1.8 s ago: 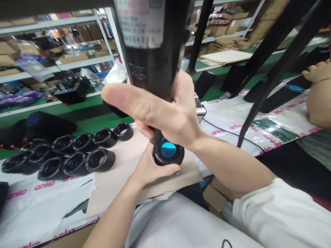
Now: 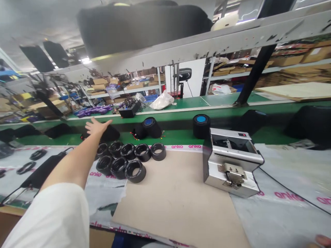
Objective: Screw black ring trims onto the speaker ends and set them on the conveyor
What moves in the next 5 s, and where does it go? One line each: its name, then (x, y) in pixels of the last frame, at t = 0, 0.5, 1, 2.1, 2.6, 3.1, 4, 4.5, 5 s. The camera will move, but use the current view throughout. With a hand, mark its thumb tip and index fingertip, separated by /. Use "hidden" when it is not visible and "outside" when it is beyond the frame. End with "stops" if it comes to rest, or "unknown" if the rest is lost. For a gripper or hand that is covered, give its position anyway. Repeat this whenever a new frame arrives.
black electric screwdriver: hidden (280, 221) (157, 144) (197, 169) (234, 193) (244, 191) (224, 188) (244, 198) (257, 221)
black speaker with blue end: (109, 133) (105, 118) (136, 194) (165, 193) (175, 192) (176, 192) (184, 189) (195, 207) (196, 202)
black ring trim: (158, 150) (158, 150) (156, 152) (174, 164) (197, 181) (208, 176) (183, 185) (203, 183) (209, 209)
left hand: (109, 120)/(102, 118) (110, 115)/(86, 108) (140, 208)/(112, 174) (171, 213)/(153, 174) (185, 214)/(166, 172) (180, 211)/(168, 170) (199, 211)/(163, 166) (188, 213)/(174, 168) (201, 237)/(193, 178)

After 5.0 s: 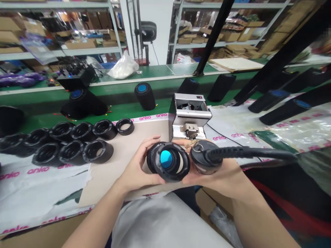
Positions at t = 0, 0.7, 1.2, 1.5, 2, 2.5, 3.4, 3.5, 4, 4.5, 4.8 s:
black electric screwdriver: (205, 158) (203, 141) (186, 140) (183, 139) (175, 137) (174, 134) (178, 138) (177, 137) (178, 139) (174, 137) (207, 126)
black speaker with blue end: (163, 160) (160, 151) (161, 150) (161, 150) (159, 149) (159, 150) stops
black ring trim: (172, 162) (170, 149) (161, 149) (161, 149) (160, 148) (159, 149) (160, 150) (160, 149) (159, 149) stops
left hand: (166, 184)/(159, 141) (165, 172)/(155, 132) (159, 180)/(152, 130) (158, 179)/(152, 129) (162, 178)/(150, 127) (168, 174)/(153, 127) (169, 180)/(155, 126) (169, 178)/(155, 128) (168, 175)/(154, 129) (171, 176)/(154, 131) (170, 165)/(155, 134)
right hand: (180, 179)/(179, 146) (180, 165)/(178, 132) (169, 164)/(166, 132) (168, 163)/(163, 134) (169, 162)/(158, 134) (169, 161)/(155, 133) (167, 158)/(164, 135) (167, 159)/(162, 135) (168, 159)/(167, 141) (168, 160)/(164, 138) (188, 136)/(188, 120)

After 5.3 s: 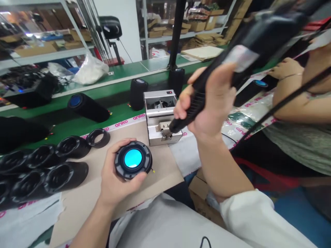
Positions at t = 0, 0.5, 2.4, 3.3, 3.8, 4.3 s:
black electric screwdriver: (220, 76) (174, 104) hidden hidden hidden hidden
left hand: (146, 169)/(128, 142) (149, 168)/(131, 139) (148, 167)/(130, 139) (150, 171)/(132, 138) (149, 166)/(138, 146) (147, 168)/(133, 139)
right hand: (231, 54)/(194, 86) (162, 92)/(167, 108) unknown

